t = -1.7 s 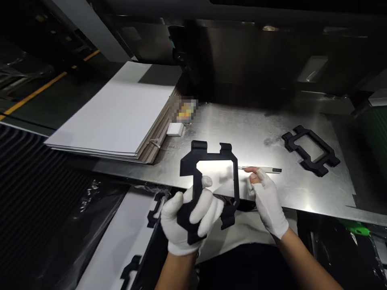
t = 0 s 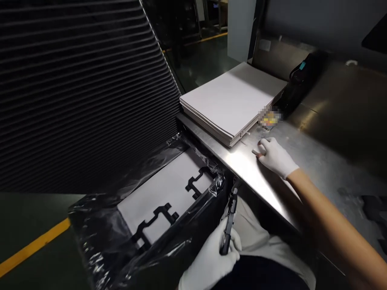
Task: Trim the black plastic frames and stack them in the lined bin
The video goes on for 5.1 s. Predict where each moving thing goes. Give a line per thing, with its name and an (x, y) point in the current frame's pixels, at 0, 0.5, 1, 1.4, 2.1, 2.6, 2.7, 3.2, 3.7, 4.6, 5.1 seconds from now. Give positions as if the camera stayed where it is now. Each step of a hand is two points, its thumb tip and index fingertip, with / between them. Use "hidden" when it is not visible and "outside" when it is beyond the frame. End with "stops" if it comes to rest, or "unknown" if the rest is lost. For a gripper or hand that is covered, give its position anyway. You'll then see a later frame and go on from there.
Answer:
black plastic frame: (230, 222) (243, 229) (245, 233) (245, 232) (237, 227) (239, 216) (233, 231) (236, 210) (234, 212) (230, 230) (180, 193)
white sponge block: (261, 148) (256, 218) (258, 222) (257, 223) (271, 210) (241, 250) (247, 220) (235, 238) (228, 251) (239, 204) (274, 199)
left hand: (237, 260)/(242, 234) (241, 259)/(251, 247) (248, 254)/(258, 247) (243, 265)/(255, 254) (238, 263)/(248, 246) (241, 256)/(245, 234) (238, 256)/(244, 237) (238, 253)/(241, 236) (239, 255)/(238, 241) (235, 256)/(241, 238) (168, 183)/(171, 181)
right hand: (259, 153)/(260, 148) (259, 225)/(250, 208) (262, 229)/(254, 214) (263, 227)/(255, 210) (273, 224)/(267, 207) (245, 257)/(237, 240) (247, 240)/(241, 223) (239, 248)/(234, 229) (231, 257)/(225, 239) (241, 216)/(233, 202) (274, 205)/(273, 194)

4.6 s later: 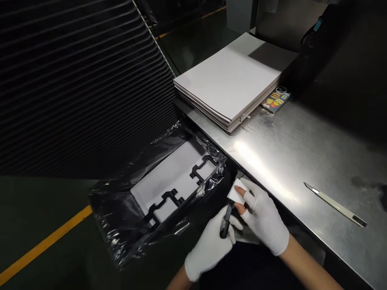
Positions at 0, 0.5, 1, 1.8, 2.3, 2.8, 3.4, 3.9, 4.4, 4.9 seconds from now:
black plastic frame: (228, 216) (182, 179) (185, 157) (185, 151) stops
black plastic frame: outside outside outside outside outside (342, 222) (259, 226) (263, 228) stops
slim trimming knife: (336, 205) (336, 205) (336, 205) (336, 205) (336, 205) (328, 194) (280, 250) (281, 251) stops
white sponge block: (238, 192) (275, 188) (273, 189) (255, 116) stops
left hand: (231, 240)/(238, 224) (167, 169)/(171, 168) (176, 160)/(176, 162) (200, 184)/(203, 182) unknown
right hand: (238, 204)/(230, 189) (273, 194)/(275, 182) (272, 199)/(272, 186) (258, 130)/(259, 122) outside (326, 203)/(326, 194) (295, 248)/(294, 271) (264, 242)/(258, 258) (264, 241)/(260, 261) (289, 255)/(284, 278)

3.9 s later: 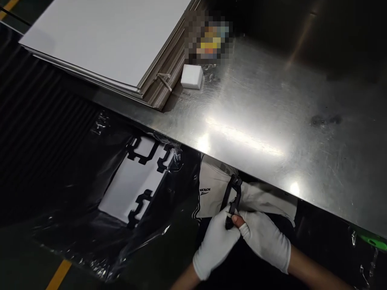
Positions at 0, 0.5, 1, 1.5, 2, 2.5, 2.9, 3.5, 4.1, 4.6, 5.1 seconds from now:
black plastic frame: (232, 201) (232, 201) (229, 204) (223, 204) (222, 204) (222, 206) (217, 208) (213, 209) (214, 208) (187, 222) hidden
slim trimming knife: (250, 217) (252, 217) (253, 217) (241, 226) (240, 225) (241, 222) (254, 218) (224, 204) (220, 211) (278, 188) (313, 152)
left hand: (239, 225)/(239, 225) (239, 223)/(239, 224) (239, 230)/(238, 224) (237, 227)/(231, 224) (238, 225)/(231, 225) (238, 222)/(229, 229) (211, 201)/(224, 226) (196, 200)/(223, 220) (199, 199)/(217, 238) (154, 252)/(205, 203) (144, 277)/(212, 209)
right hand: (233, 215)/(233, 228) (234, 213)/(235, 229) (254, 221)/(256, 237) (243, 227)/(247, 238) (243, 226)/(247, 238) (243, 220)/(247, 237) (254, 222)/(254, 237) (227, 205)/(230, 218) (229, 219)/(209, 213) (285, 200)/(278, 202) (320, 155)/(305, 165)

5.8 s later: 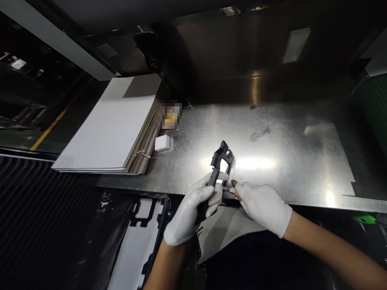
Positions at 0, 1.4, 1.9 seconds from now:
slim trimming knife: (231, 191) (237, 184) (237, 179)
left hand: (213, 185)/(227, 181) (219, 185)/(217, 200) (219, 185)/(229, 186)
right hand: (238, 193)/(239, 193) (246, 189)/(241, 185) (248, 189)/(242, 178)

